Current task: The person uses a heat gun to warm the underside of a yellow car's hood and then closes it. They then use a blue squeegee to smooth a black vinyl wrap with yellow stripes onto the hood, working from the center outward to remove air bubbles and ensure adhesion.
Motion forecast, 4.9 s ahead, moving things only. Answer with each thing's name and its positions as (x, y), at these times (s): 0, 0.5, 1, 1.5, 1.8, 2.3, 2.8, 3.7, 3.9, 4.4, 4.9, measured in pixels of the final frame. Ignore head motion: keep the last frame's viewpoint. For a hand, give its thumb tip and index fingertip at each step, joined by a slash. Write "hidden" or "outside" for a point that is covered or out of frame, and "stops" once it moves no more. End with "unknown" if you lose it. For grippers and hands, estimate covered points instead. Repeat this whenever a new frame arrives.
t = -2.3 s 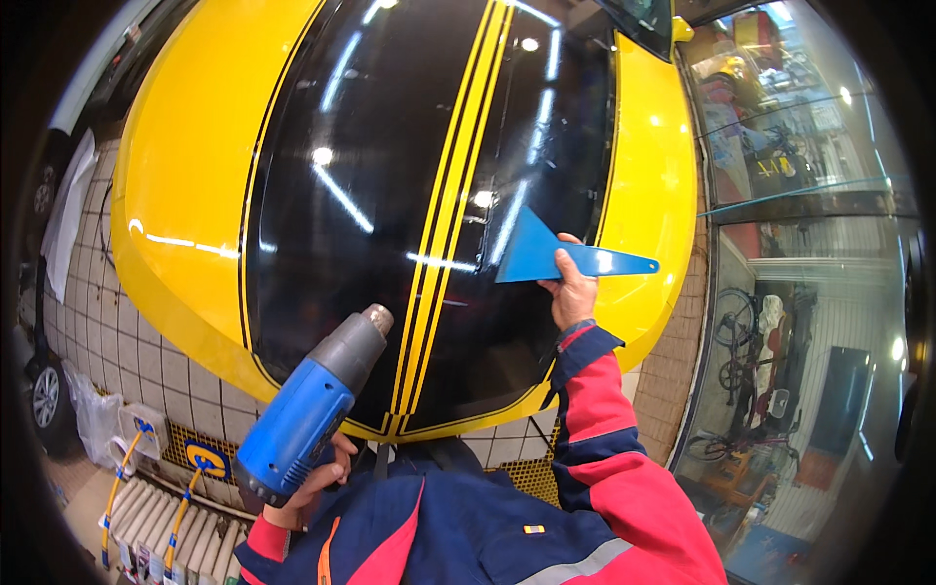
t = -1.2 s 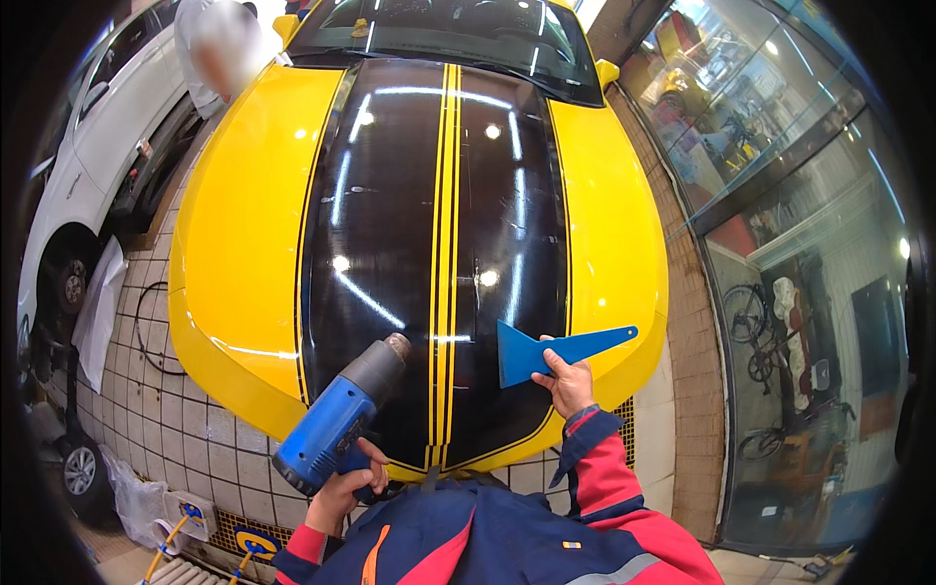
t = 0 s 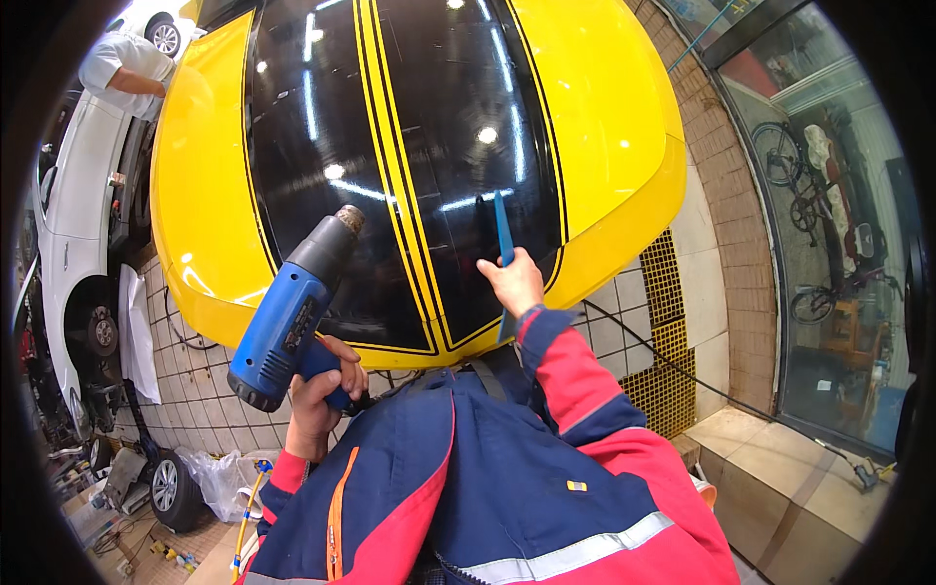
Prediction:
blue and gray heat gun: (292, 312) (287, 319) (284, 320) (286, 319) (290, 316) (299, 313) (312, 303) (305, 262) (302, 269) (301, 288) (233, 253)
blue plastic squeegee: (507, 268) (498, 248) (518, 256) (525, 272) (555, 259) (531, 189) (442, 138) (394, 56) (396, 70) (480, 98) (470, 32)
left hand: (336, 376)/(351, 357) (333, 379)/(347, 359) (332, 379)/(345, 357) (334, 380)/(343, 358) (337, 376)/(347, 355) (344, 369)/(353, 348) (352, 350)/(360, 334) (337, 306)/(350, 296) (338, 316)/(351, 303) (343, 338)/(354, 322) (281, 302)/(301, 278)
right hand: (487, 266)/(509, 266) (473, 247)/(507, 242) (497, 256)/(526, 255) (512, 282)/(524, 278) (550, 244)/(544, 238) (521, 180)/(519, 167) (448, 142)/(430, 104) (407, 65)/(401, 37) (413, 79)/(406, 49) (461, 85)/(454, 93) (460, 28)/(465, 18)

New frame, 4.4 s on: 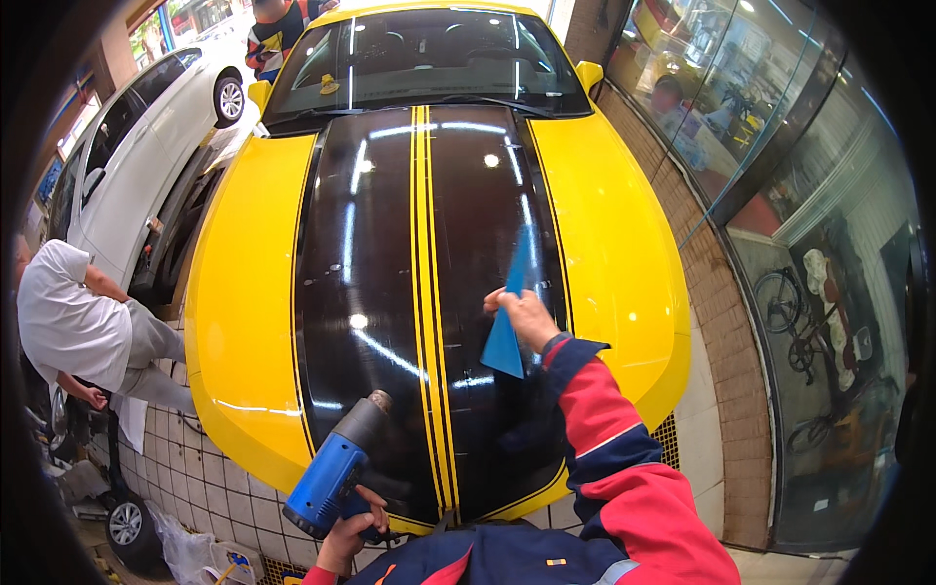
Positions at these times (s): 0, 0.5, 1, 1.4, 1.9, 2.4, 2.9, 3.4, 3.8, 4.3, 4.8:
blue and gray heat gun: (336, 467) (282, 430) (326, 364) (325, 369) (315, 363) (317, 385) (329, 397) (325, 420) stops
blue plastic squeegee: (510, 312) (509, 234) (474, 197) (500, 191) (470, 193) (510, 258) (523, 266) (578, 280) (547, 275) (537, 265) (519, 273)
left hand: (371, 517)/(380, 503) (325, 486)/(342, 468) (357, 415)/(370, 405) (356, 419)/(372, 409) (346, 417)/(362, 406) (351, 443)/(367, 433) (367, 458)/(377, 447) (367, 476)/(378, 463) stops
right hand: (496, 297)/(488, 301) (501, 228)/(506, 217) (465, 193)/(469, 183) (486, 185)/(489, 176) (467, 186)/(469, 178) (492, 257)/(500, 243) (501, 262)/(507, 247) (557, 273)/(569, 260) (524, 266)/(535, 253) (524, 257)/(533, 245) (495, 267)/(505, 254)

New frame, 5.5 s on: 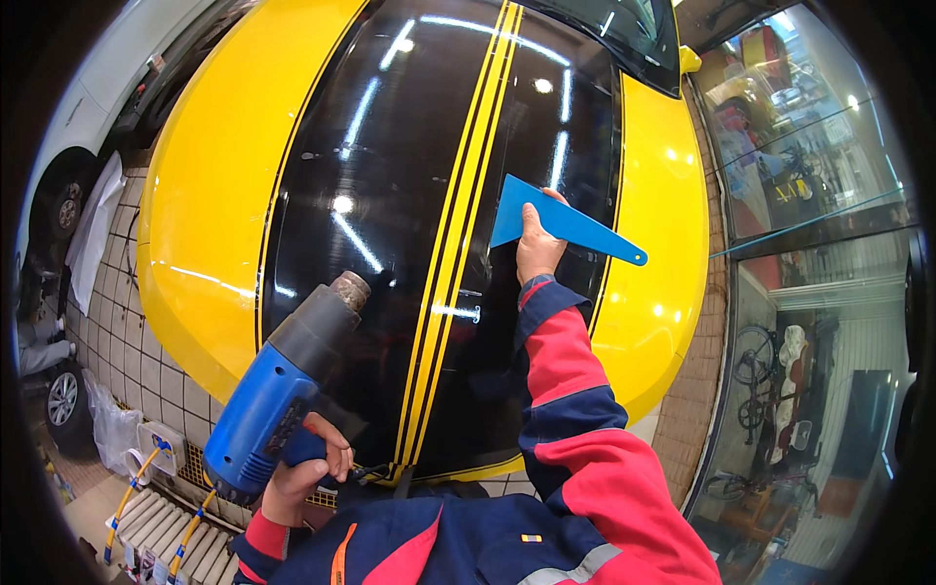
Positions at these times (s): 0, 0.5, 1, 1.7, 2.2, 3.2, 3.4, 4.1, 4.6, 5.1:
blue and gray heat gun: (281, 388) (270, 395) (262, 393) (234, 416) (226, 450) (275, 492) (274, 497) (258, 475) (281, 447) (291, 432)
blue plastic squeegee: (548, 219) (566, 229) (538, 247) (430, 377) (426, 386) (408, 442) (421, 444) (520, 411) (481, 356) (497, 300)
left hand: (326, 468)/(338, 442) (312, 475)/(329, 449) (304, 472)/(321, 448) (276, 496)/(299, 473) (267, 520)/(287, 497) (293, 548)/(311, 525) (292, 551)/(309, 531) (286, 538)/(301, 517) (312, 523)/(325, 499) (327, 514)/(336, 487)
right hand: (527, 202)/(544, 190) (548, 212)/(563, 200) (515, 239)/(518, 218) (437, 404)/(471, 352) (430, 410)/(456, 357) (409, 461)/(438, 422) (418, 461)/(432, 446) (503, 401)/(524, 387) (470, 347)/(486, 331) (477, 289)/(493, 271)

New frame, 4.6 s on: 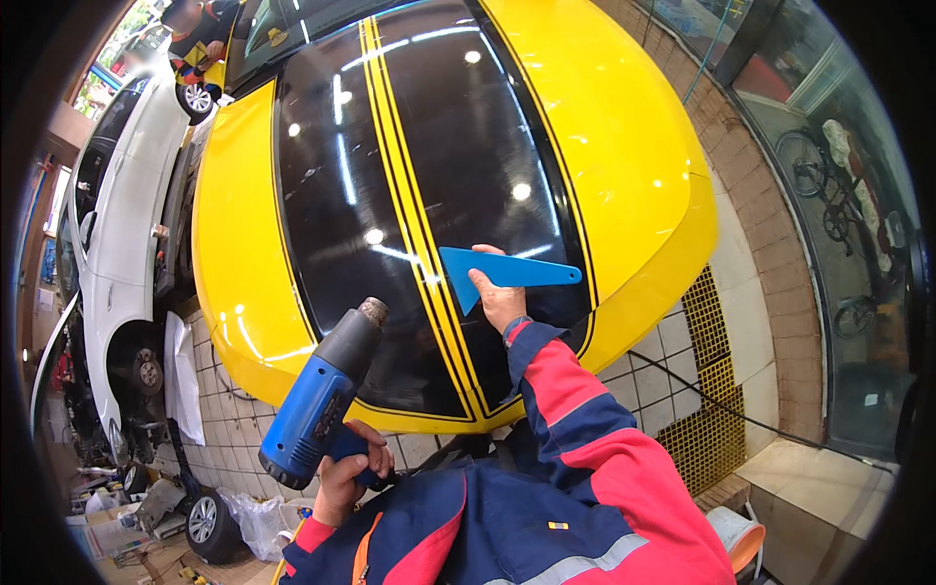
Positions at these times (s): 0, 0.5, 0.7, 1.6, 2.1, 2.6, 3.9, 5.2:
blue and gray heat gun: (320, 395) (327, 381) (327, 375) (342, 389) (373, 390) (446, 420) (431, 406) (427, 409)
blue plastic squeegee: (494, 272) (478, 219) (511, 199) (526, 191) (517, 187) (462, 191) (477, 170) (446, 209)
left hand: (363, 461)/(378, 439) (369, 444)/(382, 423) (367, 436)/(380, 416) (408, 439)/(413, 414) (443, 440)/(447, 415) (533, 436)/(518, 414) (522, 419)/(506, 395) (517, 418)/(504, 399)
right hand: (479, 268)/(485, 249) (456, 219)/(460, 198) (481, 195)/(486, 177) (510, 196)/(516, 191) (498, 193)/(499, 177) (446, 198)/(449, 185) (461, 174)/(461, 161) (429, 216)/(428, 204)

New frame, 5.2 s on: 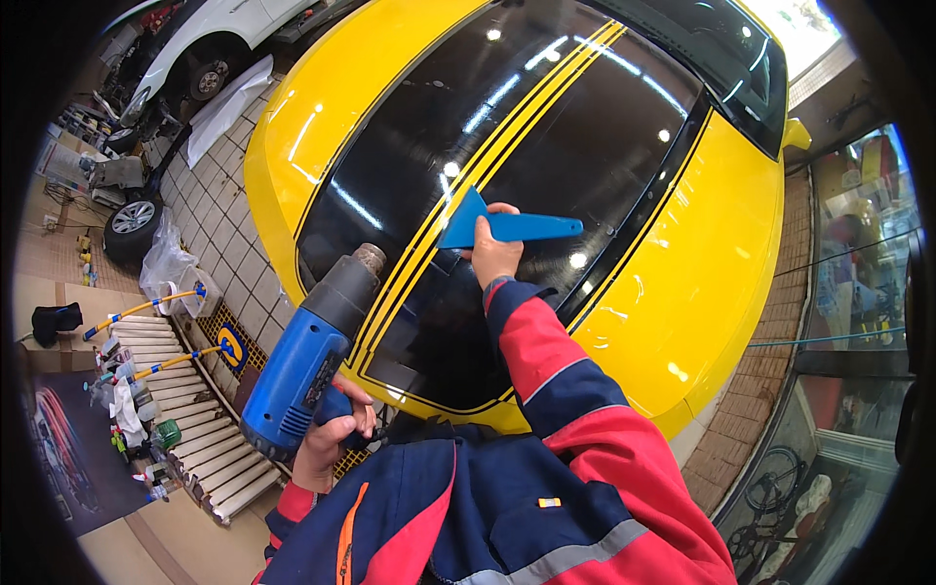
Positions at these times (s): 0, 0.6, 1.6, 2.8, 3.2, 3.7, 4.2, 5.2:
blue and gray heat gun: (310, 351) (310, 340) (313, 352) (298, 422) (293, 417) (295, 416) (301, 463) (279, 482)
blue plastic squeegee: (496, 227) (542, 233) (505, 196) (500, 225) (540, 223) (472, 257) (477, 254) (445, 304)
left hand: (352, 424)/(364, 400) (349, 413)/(360, 390) (354, 423)/(365, 398) (344, 477)/(353, 453) (343, 474)/(350, 449) (349, 478)/(356, 450) (355, 515)/(360, 488) (327, 524)/(333, 502)
right hand: (479, 217)/(489, 208) (521, 228)/(524, 215) (490, 209)/(488, 201) (485, 229)/(480, 217) (520, 226)/(517, 216) (458, 269)/(455, 260) (463, 264)/(460, 256) (429, 314)/(426, 305)

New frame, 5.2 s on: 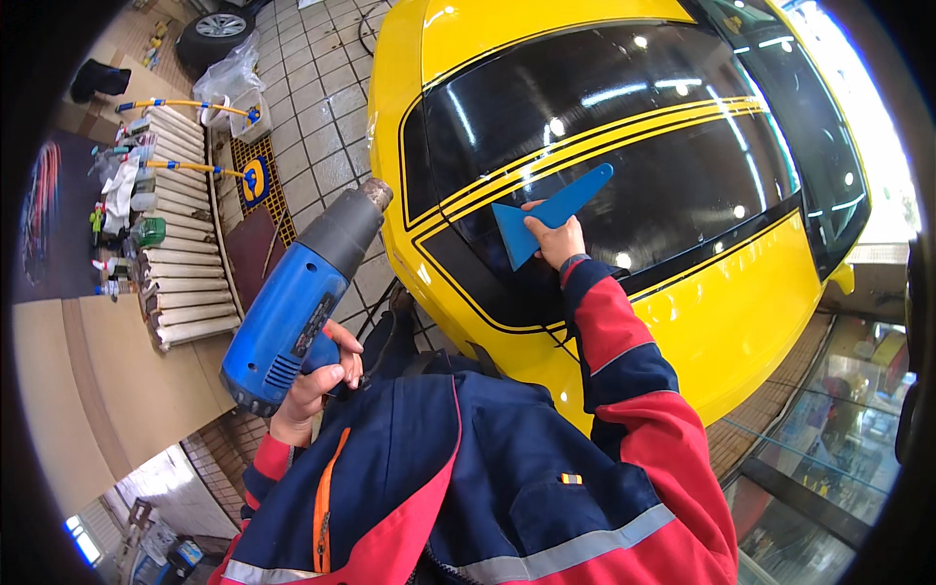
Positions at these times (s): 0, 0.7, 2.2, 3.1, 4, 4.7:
blue and gray heat gun: (304, 292) (291, 321) (289, 332) (432, 255) (507, 187) (523, 161)
blue plastic squeegee: (546, 216) (519, 218) (491, 227) (567, 236) (635, 177) (645, 199)
left hand: (340, 370)/(355, 347) (331, 391)/(343, 365) (325, 391)/(335, 370) (441, 359)/(452, 332) (510, 277)/(510, 259) (521, 253)/(526, 239)
right hand: (527, 217)/(526, 209) (503, 220)/(500, 212) (475, 238)/(472, 229) (569, 238)/(565, 221) (637, 175)/(637, 155) (634, 183)/(670, 189)

